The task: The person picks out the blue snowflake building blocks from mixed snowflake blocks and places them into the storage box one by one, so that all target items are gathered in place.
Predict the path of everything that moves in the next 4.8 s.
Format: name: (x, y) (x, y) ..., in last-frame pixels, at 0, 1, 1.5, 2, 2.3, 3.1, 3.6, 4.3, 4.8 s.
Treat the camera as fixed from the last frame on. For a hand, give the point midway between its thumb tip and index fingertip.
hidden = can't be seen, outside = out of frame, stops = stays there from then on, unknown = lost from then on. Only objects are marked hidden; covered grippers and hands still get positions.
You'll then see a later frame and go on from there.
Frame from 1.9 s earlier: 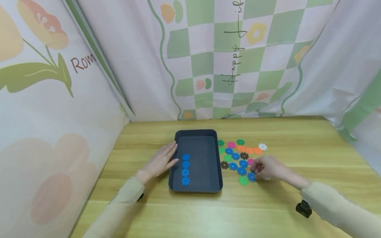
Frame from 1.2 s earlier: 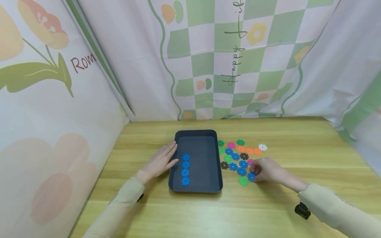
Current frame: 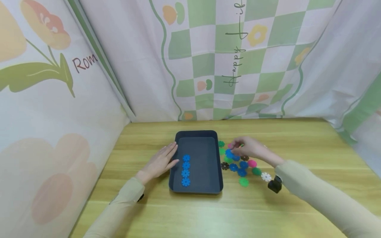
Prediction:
blue snowflake block: (229, 154) (193, 146) (189, 149) (187, 150) stops
right hand: (239, 151) (202, 143) (198, 146) (197, 147) (196, 147) (207, 141) (227, 143) (249, 161) (250, 166)

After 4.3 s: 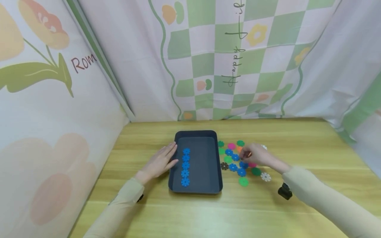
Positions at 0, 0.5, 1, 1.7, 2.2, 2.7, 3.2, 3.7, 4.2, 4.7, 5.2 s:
blue snowflake block: (243, 165) (242, 165) (240, 163) (241, 165) (236, 162) (217, 161) (201, 170) (198, 179) (199, 181) stops
right hand: (249, 161) (250, 166) (248, 164) (250, 163) (245, 158) (228, 158) (211, 166) (208, 174) (209, 176) (215, 166) (240, 164)

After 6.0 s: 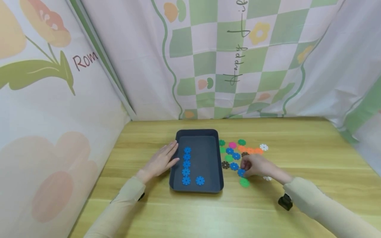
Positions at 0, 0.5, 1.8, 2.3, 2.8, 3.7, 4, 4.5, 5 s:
blue snowflake block: (242, 173) (240, 168) (200, 168) (200, 170) stops
right hand: (251, 174) (249, 168) (210, 164) (210, 166) (210, 167) (210, 167) (212, 162) (231, 155) (243, 164)

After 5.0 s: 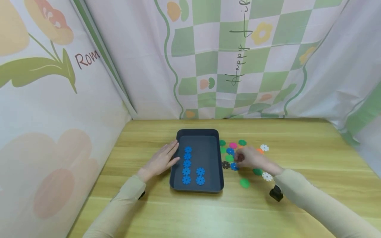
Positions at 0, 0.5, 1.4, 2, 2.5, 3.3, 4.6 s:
blue snowflake block: (235, 167) (233, 166) (232, 157) (215, 151) (202, 160) (199, 163) (200, 164)
right hand: (243, 164) (242, 167) (240, 155) (225, 149) (211, 156) (209, 159) (221, 149)

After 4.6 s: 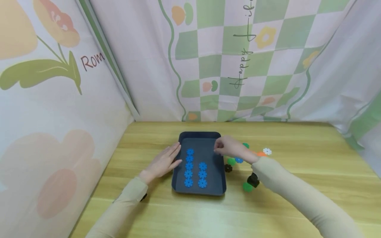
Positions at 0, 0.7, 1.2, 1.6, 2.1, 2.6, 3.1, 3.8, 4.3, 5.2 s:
blue snowflake block: (239, 160) (239, 160) (238, 158) (240, 159) (238, 156) (224, 147) (209, 151) (203, 157) stops
right hand: (223, 151) (247, 156) (247, 160) (248, 159) (246, 152) (233, 144) (218, 148) (212, 154) (212, 155) (226, 143)

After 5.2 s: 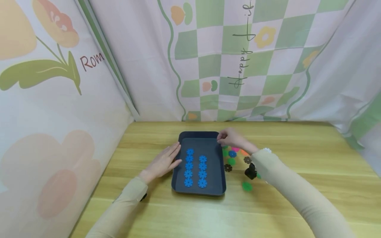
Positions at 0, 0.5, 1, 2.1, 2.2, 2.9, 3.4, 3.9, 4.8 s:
blue snowflake block: (232, 154) (232, 154) (231, 153) (232, 155) (233, 154) (224, 143) (206, 144) (203, 150) (203, 151)
right hand: (226, 143) (239, 150) (239, 153) (241, 152) (241, 151) (233, 140) (215, 142) (212, 146) (213, 148)

